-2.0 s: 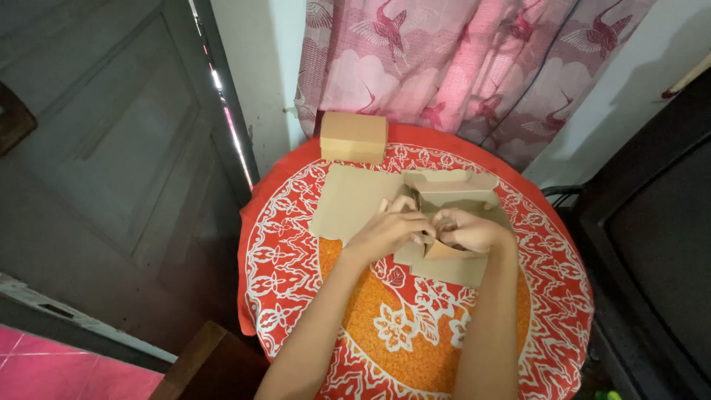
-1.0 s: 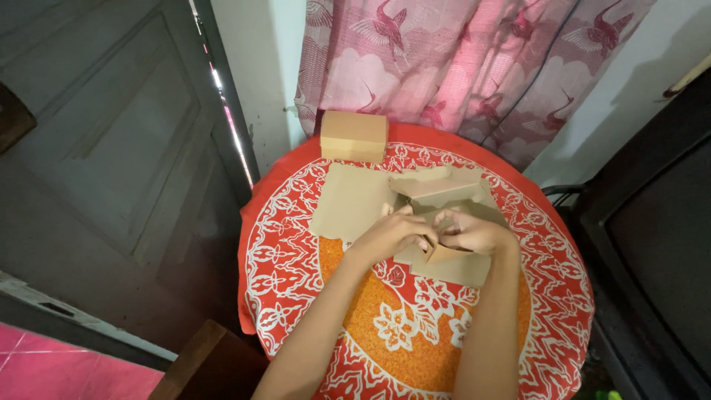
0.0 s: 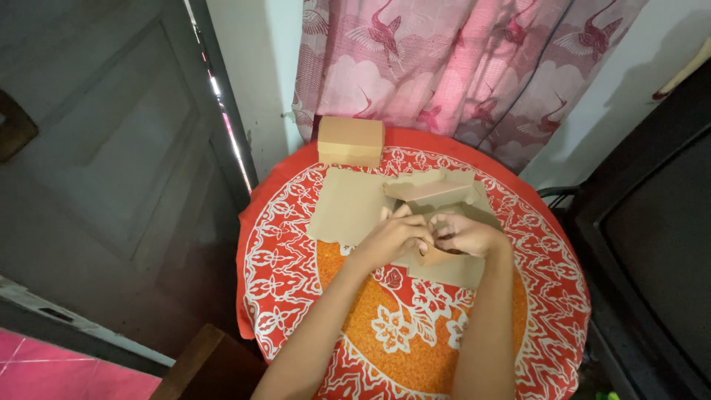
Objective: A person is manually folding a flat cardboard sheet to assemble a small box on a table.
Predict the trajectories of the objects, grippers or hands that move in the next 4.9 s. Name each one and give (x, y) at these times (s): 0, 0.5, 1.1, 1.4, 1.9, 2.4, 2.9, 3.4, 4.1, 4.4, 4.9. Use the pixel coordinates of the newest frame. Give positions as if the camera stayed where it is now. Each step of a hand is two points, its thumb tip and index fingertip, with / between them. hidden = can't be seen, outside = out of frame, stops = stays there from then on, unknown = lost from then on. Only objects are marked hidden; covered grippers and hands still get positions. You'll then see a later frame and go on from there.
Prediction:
brown cardboard box with scalloped lid: (437, 213) (435, 210) (432, 212) (433, 212) (434, 212) (442, 222) (443, 226) (454, 200) (477, 165) (470, 167) (484, 155)
left hand: (427, 248)/(425, 251) (428, 252)/(431, 244) (427, 247)/(430, 246) (423, 243)/(427, 245) (428, 253)/(422, 252) (425, 251)/(422, 250) (418, 228)/(423, 227) (423, 171)/(414, 167) (428, 156)/(438, 158) (421, 165)/(419, 172) (422, 164)/(441, 118)
right hand: (429, 244)/(421, 224) (432, 240)/(425, 228) (433, 245)/(429, 230) (433, 243)/(432, 227) (432, 247)/(424, 230) (447, 208)/(445, 193) (477, 218)/(485, 208) (485, 194)/(494, 183) (521, 181)/(524, 198) (519, 174)/(523, 194) (533, 170)/(529, 172)

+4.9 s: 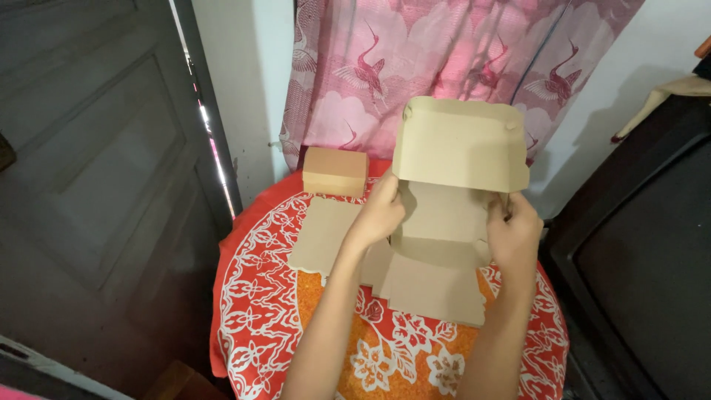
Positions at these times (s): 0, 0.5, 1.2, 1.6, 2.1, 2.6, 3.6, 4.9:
brown cardboard box with scalloped lid: (453, 187) (469, 191) (455, 186) (473, 186) (467, 183) (464, 181) (464, 177) (454, 197)
left hand: (395, 194)/(412, 151) (433, 214)/(429, 150) (386, 222)/(392, 158) (402, 212)/(412, 171) (409, 210)/(414, 176) (403, 216)/(400, 171) (397, 184)/(406, 158) (401, 178)/(407, 169)
right hand: (498, 202)/(496, 204) (508, 209)/(518, 172) (476, 237)/(484, 193) (481, 238)/(499, 208) (477, 239)/(496, 209) (477, 241)/(488, 201) (483, 200)/(493, 194) (495, 221)/(497, 239)

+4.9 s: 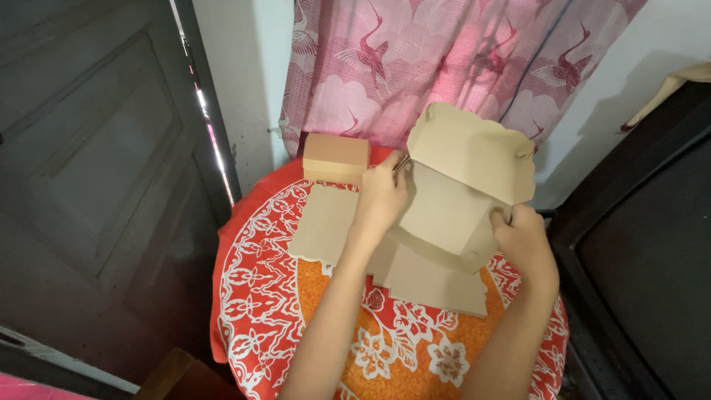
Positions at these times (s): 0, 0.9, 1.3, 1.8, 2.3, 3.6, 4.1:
brown cardboard box with scalloped lid: (459, 187) (463, 209) (467, 212) (462, 219) (461, 211) (458, 236) (463, 241)
left hand: (405, 167)/(411, 158) (423, 163)/(423, 135) (440, 160)/(437, 130) (432, 162)/(438, 143) (432, 171)/(436, 176) (436, 164)/(442, 134) (409, 186)/(449, 131)
right hand: (499, 212)/(501, 230) (539, 181)/(516, 171) (523, 194)/(521, 170) (516, 233)/(510, 214) (509, 201)/(511, 185) (534, 184)/(545, 160) (542, 177)/(536, 165)

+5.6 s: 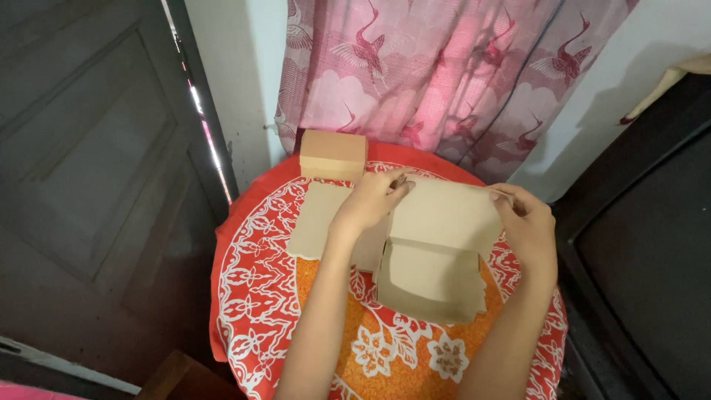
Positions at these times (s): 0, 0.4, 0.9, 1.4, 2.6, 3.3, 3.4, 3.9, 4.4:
brown cardboard box with scalloped lid: (440, 247) (437, 239) (435, 240) (432, 229) (423, 241) (423, 239) (423, 239) (435, 247) (435, 245)
left hand: (412, 185)/(417, 169) (403, 177)/(407, 161) (394, 211)/(399, 199) (391, 206)/(400, 190) (360, 239)/(380, 207) (385, 251)/(387, 201) (380, 248)/(381, 200) (440, 211)/(448, 196) (427, 215)/(428, 207)
right hand: (494, 197)/(491, 189) (468, 221)/(471, 208) (480, 238)/(485, 220) (476, 235)/(478, 220) (474, 246)/(470, 221) (451, 253)/(455, 224) (451, 253)/(455, 224) (444, 256)/(455, 220) (439, 225)/(442, 214)

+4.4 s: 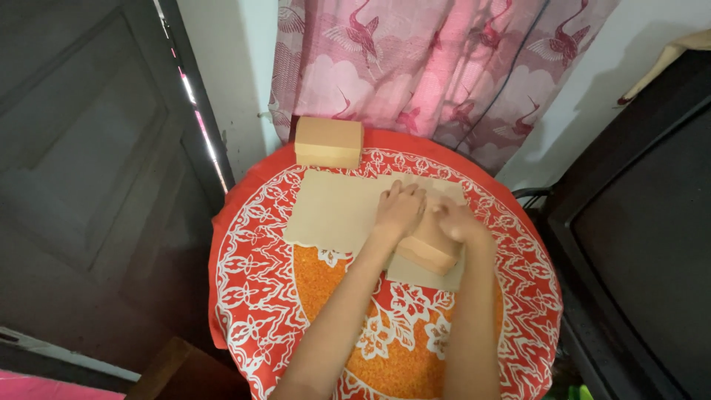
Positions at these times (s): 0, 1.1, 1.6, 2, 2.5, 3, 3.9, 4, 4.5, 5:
brown cardboard box with scalloped lid: (431, 231) (425, 203) (431, 188) (431, 186) (432, 192) (440, 181) (416, 190) (418, 191) (430, 186) (435, 185)
left hand: (423, 201)/(424, 193) (411, 179)/(405, 166) (410, 152)/(408, 133) (400, 135)/(402, 130) (397, 145)/(408, 146) (367, 143)/(396, 150) (385, 155)/(392, 130) (386, 157)/(393, 132) (421, 169)/(419, 140) (401, 142)/(423, 134)
right hand: (435, 211)/(438, 200) (452, 194)/(474, 179) (464, 176)/(481, 159) (496, 181)/(479, 163) (493, 177)/(463, 167) (492, 200)/(477, 182) (461, 185)/(467, 160) (465, 186)/(471, 163) (484, 186)/(488, 156) (493, 188)/(492, 159)

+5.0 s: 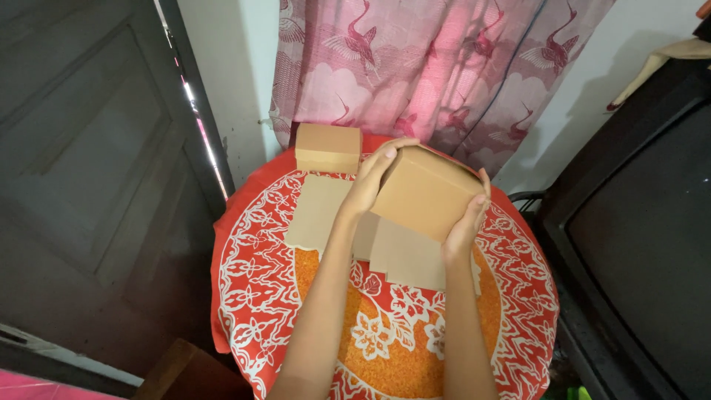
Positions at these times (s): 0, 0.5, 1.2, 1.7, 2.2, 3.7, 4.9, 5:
brown cardboard box with scalloped lid: (428, 192) (440, 191) (433, 180) (432, 195) (425, 177) (431, 189) (389, 153) (388, 153)
left hand: (394, 149)/(416, 142) (433, 179)/(427, 128) (403, 147)/(407, 118) (404, 173)/(418, 148) (386, 158)/(382, 129) (406, 249)/(405, 226) (404, 240)/(401, 219) (404, 240)/(401, 219)
right hand: (484, 195)/(484, 166) (494, 202)/(492, 170) (477, 183)/(491, 160) (481, 182)/(450, 176) (465, 201)/(479, 163) (467, 194)/(488, 189) (416, 145)/(417, 140) (415, 145)/(417, 140)

